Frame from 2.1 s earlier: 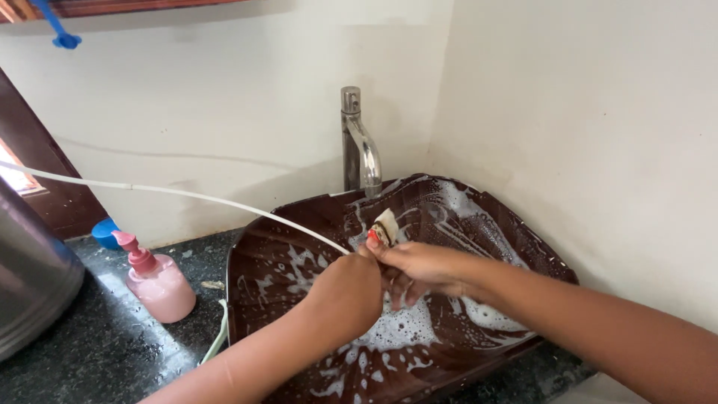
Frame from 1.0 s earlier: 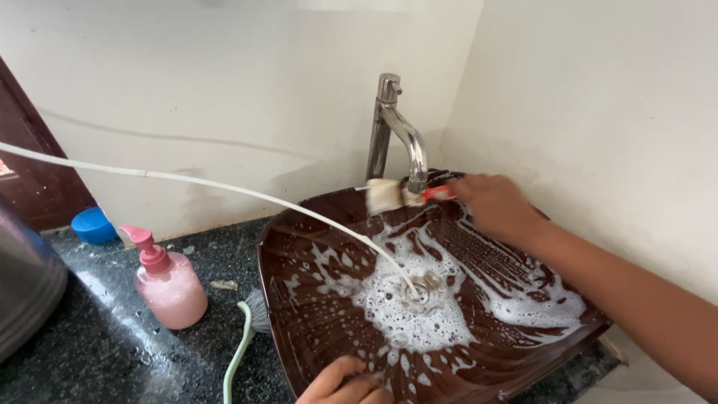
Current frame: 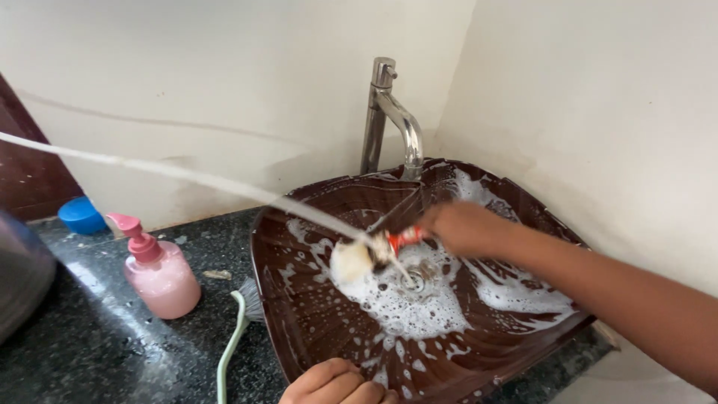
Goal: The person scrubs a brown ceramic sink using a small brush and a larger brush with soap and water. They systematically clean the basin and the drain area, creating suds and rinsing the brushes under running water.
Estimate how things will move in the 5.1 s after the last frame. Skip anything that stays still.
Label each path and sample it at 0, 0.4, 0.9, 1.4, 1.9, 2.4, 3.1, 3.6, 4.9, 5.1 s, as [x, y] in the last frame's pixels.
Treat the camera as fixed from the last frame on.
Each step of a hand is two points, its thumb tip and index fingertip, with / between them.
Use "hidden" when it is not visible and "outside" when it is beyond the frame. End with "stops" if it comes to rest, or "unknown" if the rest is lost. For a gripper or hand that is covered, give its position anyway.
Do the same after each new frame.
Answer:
red-handled paintbrush: [388, 246] [322, 205] [377, 247] [390, 204] [462, 219] [409, 335] [340, 324] [351, 339] [480, 294] [480, 335]
left hand: [378, 393]/[389, 394] [352, 395]/[355, 388] [354, 395]/[354, 389] [349, 396]/[349, 391] [348, 394]/[346, 390] outside outside outside [317, 334]/[340, 290] [315, 331]/[339, 299]
right hand: [443, 231]/[424, 230] [371, 201]/[352, 185] [410, 222]/[398, 218] [437, 199]/[412, 193] [496, 211]/[493, 214] [455, 316]/[452, 316] [385, 319]/[360, 320] [400, 314]/[375, 322] [517, 285]/[498, 287] [506, 329]/[483, 329]

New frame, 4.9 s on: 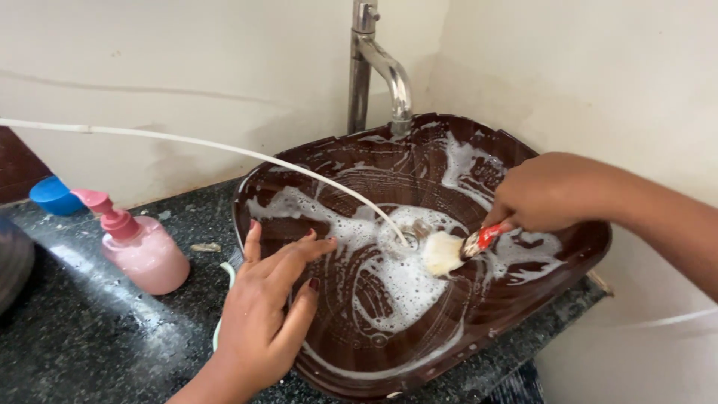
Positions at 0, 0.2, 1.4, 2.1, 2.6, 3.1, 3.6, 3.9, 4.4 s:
red-handled paintbrush: [473, 244] [474, 283] [380, 271] [492, 202] [450, 227] [491, 274] [532, 256] [487, 280] [481, 189]
left hand: [306, 293]/[327, 248] [305, 291]/[328, 257] [310, 286]/[319, 233] [305, 291]/[315, 240] [306, 295]/[319, 240] stops
right hand: [510, 231]/[491, 236] [499, 274]/[477, 276] [425, 272]/[404, 274] [525, 193]/[515, 200] [491, 225]/[478, 230] [528, 260]/[504, 261] [557, 249]/[553, 249] [523, 263]/[515, 265] [520, 173]/[520, 146]

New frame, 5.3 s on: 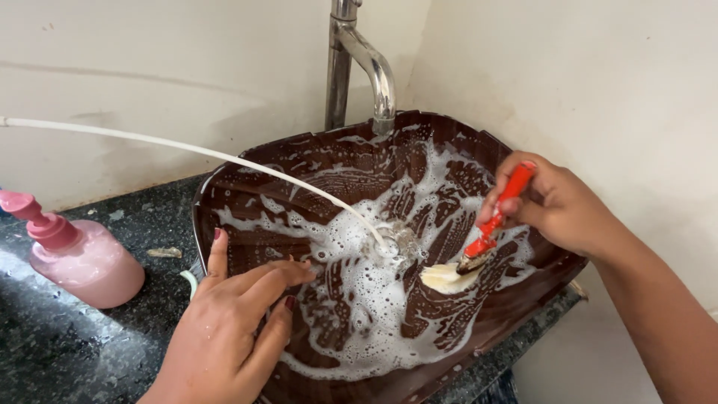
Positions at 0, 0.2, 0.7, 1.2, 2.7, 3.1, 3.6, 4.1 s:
red-handled paintbrush: [485, 238] [480, 255] [441, 251] [417, 245] [413, 263] [425, 297] [328, 209] [397, 304]
left hand: [280, 311]/[303, 274] [277, 311]/[302, 273] [278, 312]/[302, 272] [279, 312]/[304, 275] [275, 304]/[300, 278] [276, 305]/[299, 276] [277, 303]/[294, 263] [277, 304]/[283, 239]
right hand: [503, 203]/[502, 193] [507, 229]/[506, 222] [467, 223]/[465, 215] [441, 214]/[435, 212] [457, 262]/[437, 261] [452, 274]/[445, 282] [346, 202]/[342, 200] [418, 281]/[432, 281]

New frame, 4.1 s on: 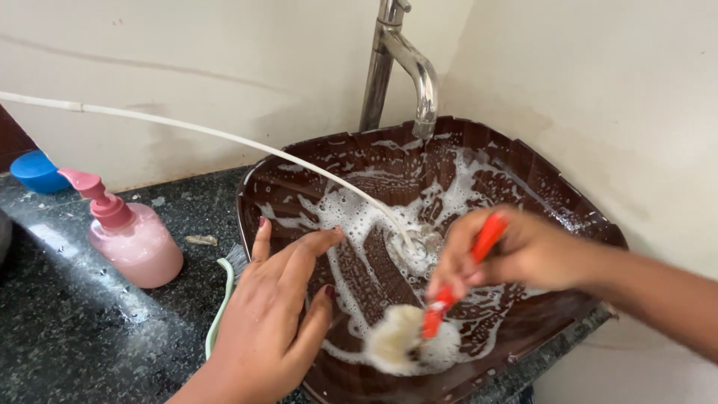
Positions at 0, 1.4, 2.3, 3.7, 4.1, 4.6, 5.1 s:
red-handled paintbrush: [438, 305] [337, 215] [357, 210] [383, 207] [404, 221] [337, 266] [357, 202]
left hand: [321, 298]/[329, 236] [336, 293]/[321, 215] [331, 292]/[322, 220] [315, 292]/[287, 204] [316, 298]/[282, 207] [309, 294]/[279, 209] [317, 290]/[301, 212]
right hand: [459, 283]/[475, 284] [339, 209]/[348, 196] [368, 215]/[352, 214] [402, 204]/[401, 191] [455, 225]/[451, 224] [383, 264]/[372, 260] [391, 218]/[389, 211]

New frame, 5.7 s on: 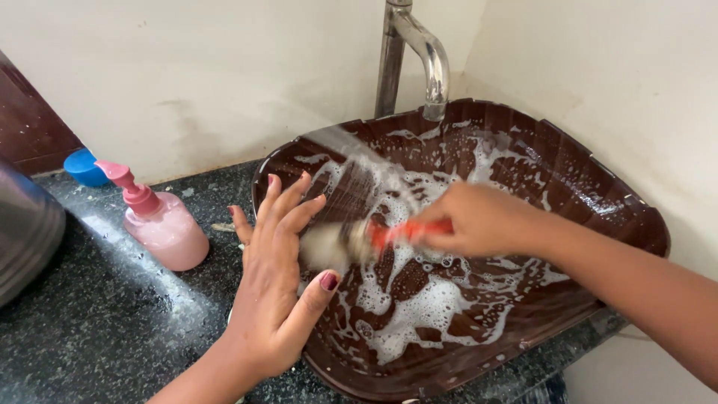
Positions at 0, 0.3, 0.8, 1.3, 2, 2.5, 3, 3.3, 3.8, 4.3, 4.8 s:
red-handled paintbrush: [375, 237] [411, 193] [400, 271] [425, 304] [374, 288] [396, 204] [349, 240] [350, 226] [333, 184] [318, 209] [350, 203]
left hand: [330, 269]/[318, 198] [331, 271]/[319, 200] [335, 272]/[321, 199] [332, 269]/[317, 198] [328, 271]/[316, 199] [330, 271]/[318, 201] [329, 270]/[318, 199] [328, 267]/[318, 196] [314, 269]/[288, 187] [313, 274]/[281, 189] [311, 274]/[283, 190]
right hand: [422, 243]/[419, 244] [445, 207]/[443, 204] [449, 264]/[445, 265] [465, 278]/[457, 280] [420, 263]/[415, 266] [425, 212]/[440, 212] [394, 232]/[393, 231] [389, 231]/[397, 228] [368, 197]/[392, 192] [357, 216]/[383, 211] [391, 197]/[405, 202]

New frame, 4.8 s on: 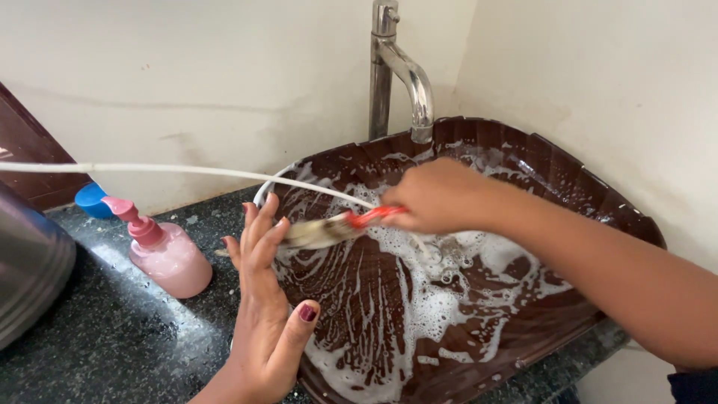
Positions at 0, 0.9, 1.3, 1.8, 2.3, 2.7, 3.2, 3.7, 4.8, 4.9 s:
red-handled paintbrush: [348, 223] [373, 254] [421, 272] [404, 229] [357, 237] [356, 209] [390, 227] [539, 216] [601, 188] [557, 164]
left hand: [306, 298]/[279, 216] [308, 297]/[283, 215] [306, 293]/[284, 212] [306, 293]/[287, 214] [306, 295]/[286, 218] [306, 297]/[289, 218] [307, 297]/[297, 221] [305, 298]/[296, 228] [284, 291]/[311, 271] [283, 288]/[309, 271]
right hand: [387, 216]/[401, 219] [406, 240]/[403, 235] [450, 236]/[434, 244] [443, 212]/[428, 216] [414, 229]/[386, 231] [395, 210]/[388, 209] [435, 214]/[419, 219] [576, 218]/[591, 222] [631, 186]/[653, 175] [608, 164]/[625, 160]

